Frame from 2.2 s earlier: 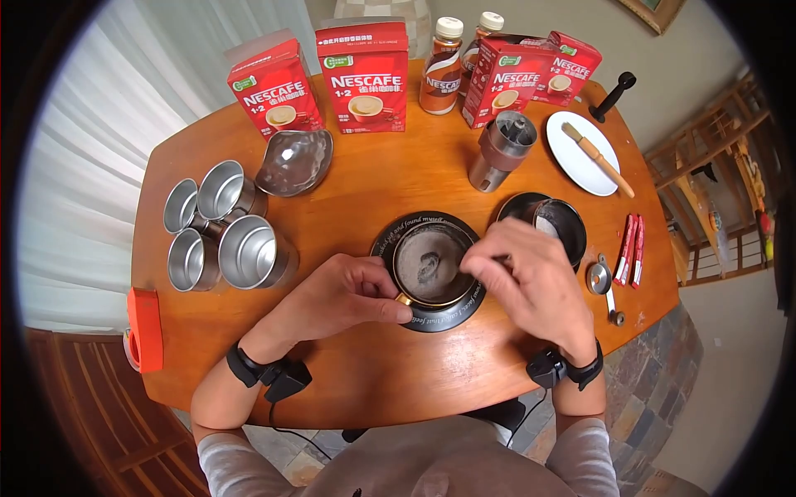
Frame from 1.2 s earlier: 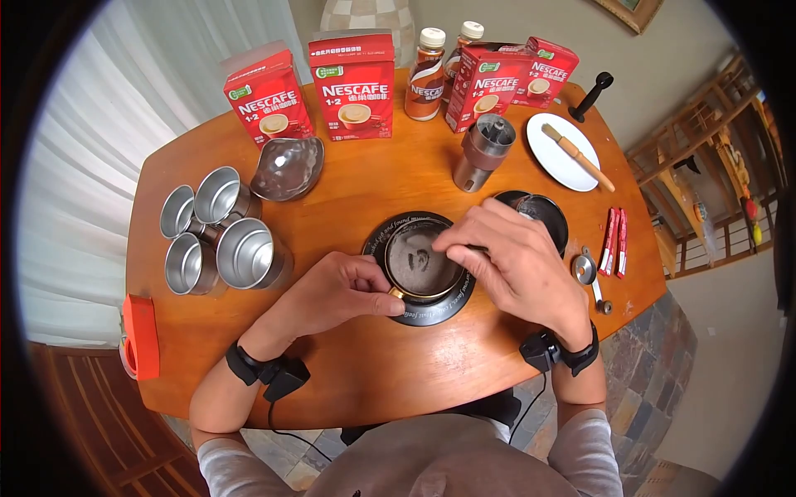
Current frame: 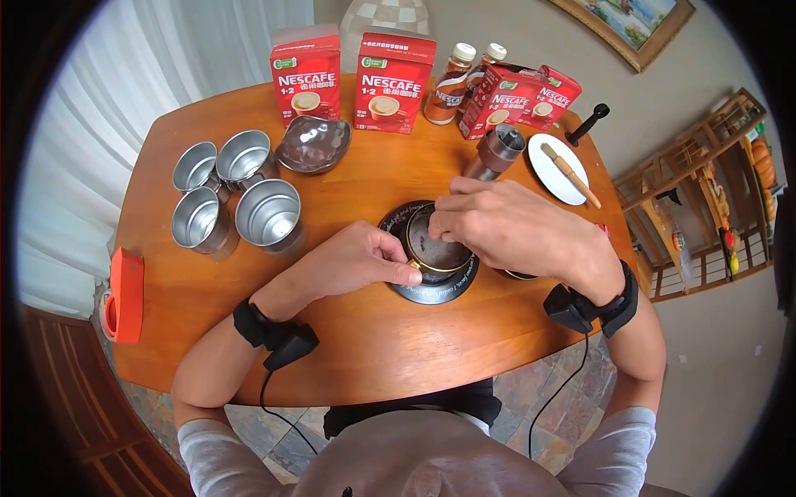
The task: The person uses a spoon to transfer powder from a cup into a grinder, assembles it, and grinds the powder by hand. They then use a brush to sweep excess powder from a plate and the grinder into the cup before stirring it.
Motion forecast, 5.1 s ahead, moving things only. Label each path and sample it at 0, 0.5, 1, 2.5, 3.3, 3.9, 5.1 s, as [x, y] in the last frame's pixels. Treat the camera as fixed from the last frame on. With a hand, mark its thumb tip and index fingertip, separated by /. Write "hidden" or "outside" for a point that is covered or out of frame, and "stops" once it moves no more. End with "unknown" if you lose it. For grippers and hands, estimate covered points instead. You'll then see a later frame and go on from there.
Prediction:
black cup with gold handle: [438, 242] [437, 243] [437, 244] [434, 244] [418, 245] [414, 248] [435, 242]
left hand: [417, 278]/[408, 279] [419, 277]/[408, 279] [419, 279]/[404, 280] [414, 277]/[397, 276] [399, 279]/[387, 271] [401, 277]/[392, 272] [415, 281]/[400, 280]
right hand: [466, 238]/[457, 237] [468, 247]/[458, 242] [455, 234]/[454, 228] [448, 221]/[449, 217] [459, 223]/[457, 222] [451, 239]/[454, 240] [464, 226]/[465, 222]

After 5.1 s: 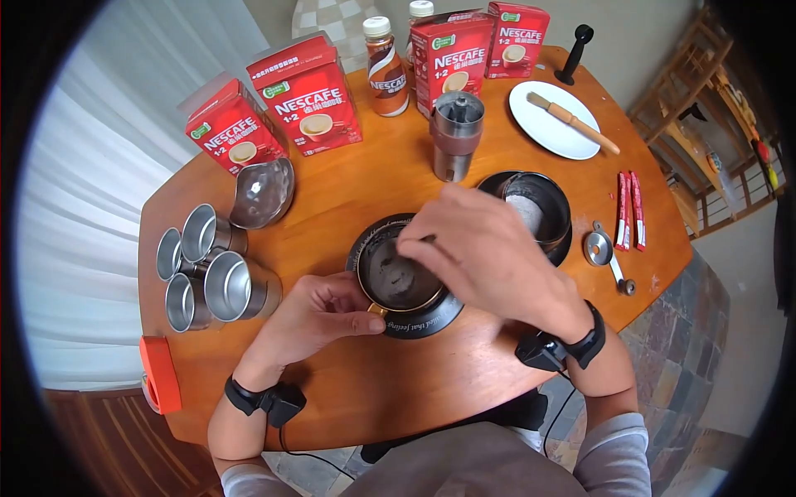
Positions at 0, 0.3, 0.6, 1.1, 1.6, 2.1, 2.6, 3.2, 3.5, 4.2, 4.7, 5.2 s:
small dark spoon: [405, 250] [399, 253] [397, 257] [398, 259] [398, 261] [427, 245] [398, 265] [409, 273] [407, 270] [404, 261] [411, 257] [408, 245]
right hand: [412, 254]/[414, 246] [411, 259]/[413, 253] [409, 262]/[413, 256] [412, 262]/[414, 261] [402, 260]/[408, 258] [419, 245]/[429, 242] [402, 261]/[409, 258] [400, 279]/[408, 272] [405, 264]/[414, 259] [402, 261]/[403, 255] [406, 265]/[406, 259] [408, 251]/[408, 243]

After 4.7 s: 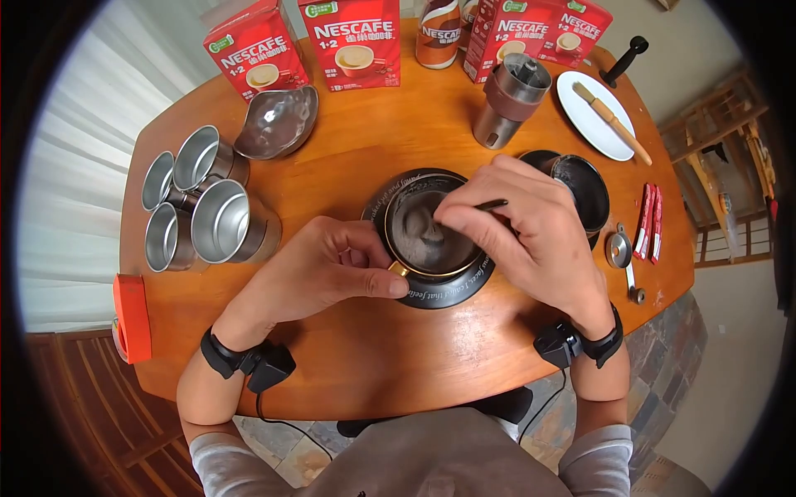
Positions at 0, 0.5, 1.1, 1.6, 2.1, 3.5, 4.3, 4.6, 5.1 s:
small dark spoon: [458, 215] [456, 200] [455, 223] [457, 226] [450, 233] [457, 207] [458, 216] [461, 216] [467, 205]
right hand: [451, 223]/[450, 217] [455, 208]/[455, 199] [452, 229]/[450, 221] [459, 228]/[456, 223] [462, 241]/[456, 229] [455, 209]/[471, 202] [448, 219]/[458, 211] [453, 221]/[459, 209] [458, 209]/[468, 198]

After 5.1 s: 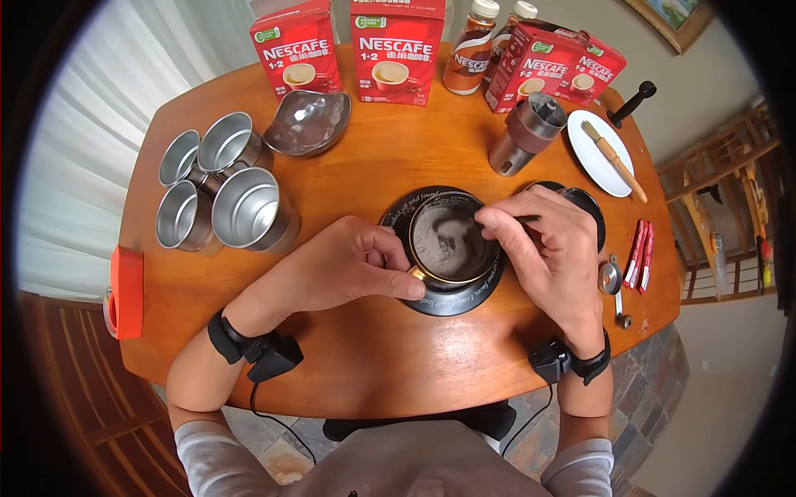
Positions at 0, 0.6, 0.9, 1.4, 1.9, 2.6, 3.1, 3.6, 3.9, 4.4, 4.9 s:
small dark spoon: [488, 222] [473, 234] [476, 214] [483, 215] [479, 217] [471, 238] [477, 232] [485, 213] [472, 224] [472, 224] [485, 246]
right hand: [479, 224]/[489, 216] [465, 241]/[470, 227] [472, 217]/[483, 208] [477, 225]/[480, 215] [471, 224]/[474, 210] [464, 241]/[465, 231] [473, 235]/[477, 227] [478, 216]/[486, 206] [462, 230]/[467, 216] [473, 240]/[481, 231] [480, 251]/[492, 244]

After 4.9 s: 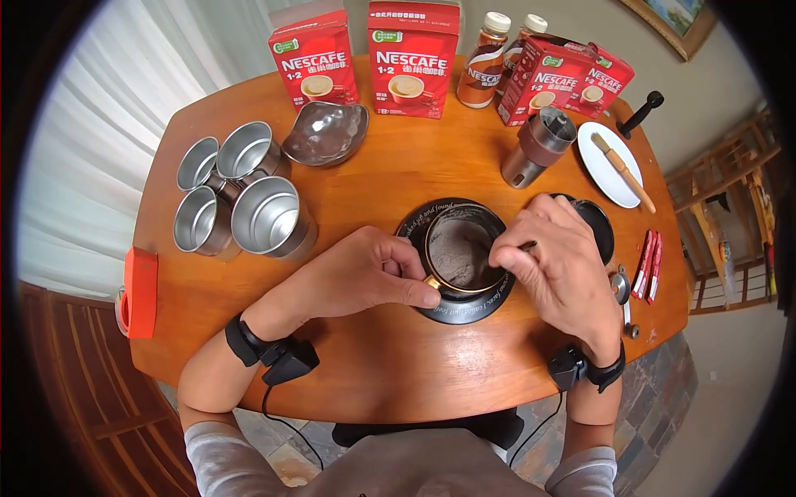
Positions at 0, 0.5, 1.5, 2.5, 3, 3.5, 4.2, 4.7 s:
small dark spoon: [498, 256] [492, 252] [483, 245] [495, 248] [494, 246] [493, 244] [530, 258] [558, 268]
left hand: [436, 306]/[416, 299] [435, 305]/[414, 299] [435, 304]/[417, 299] [435, 304]/[417, 298] [438, 300]/[421, 298] [433, 299]/[417, 296] [420, 297]/[415, 287] [426, 287]/[414, 288]
right hand: [493, 261]/[505, 254] [489, 260]/[500, 255] [479, 246]/[483, 239] [502, 246]/[507, 241] [486, 245]/[490, 236] [493, 253]/[496, 243] [495, 236]/[498, 232] [553, 191]/[558, 205]

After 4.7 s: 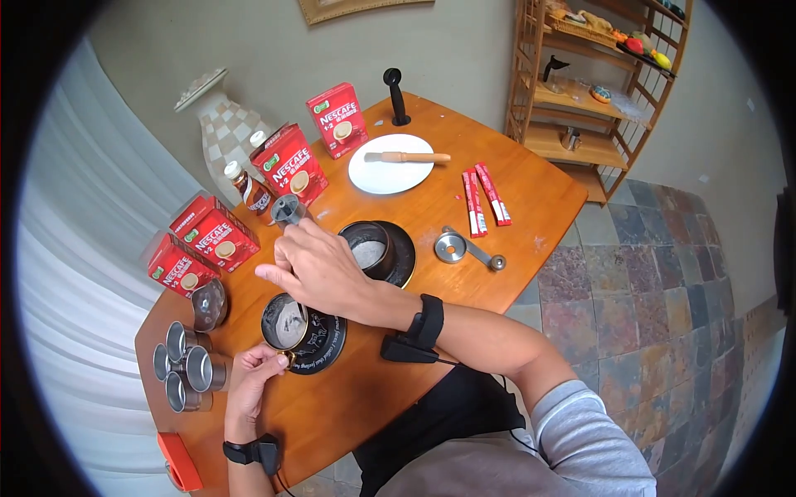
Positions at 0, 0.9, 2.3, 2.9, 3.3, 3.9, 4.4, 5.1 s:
black cup with gold handle: [290, 324] [287, 321] [255, 317] stops
black saucer with white lettering: [308, 333] [304, 328] [270, 323] stops
steel hand grinder with brown band: [292, 215] [292, 215] [292, 215] [292, 215] [298, 224] [272, 230] [327, 334] [334, 346]
left hand: [286, 358]/[283, 362] [295, 364]/[276, 359] [375, 351]/[392, 327] [283, 267]/[262, 243] [313, 216]/[294, 209] [280, 225]/[258, 217] [350, 348]/[320, 310] [352, 363]/[327, 316]
right hand: [262, 269]/[287, 266] [337, 346]/[344, 326] [322, 384]/[322, 337] [446, 277]/[426, 307] [437, 285]/[422, 314] stops

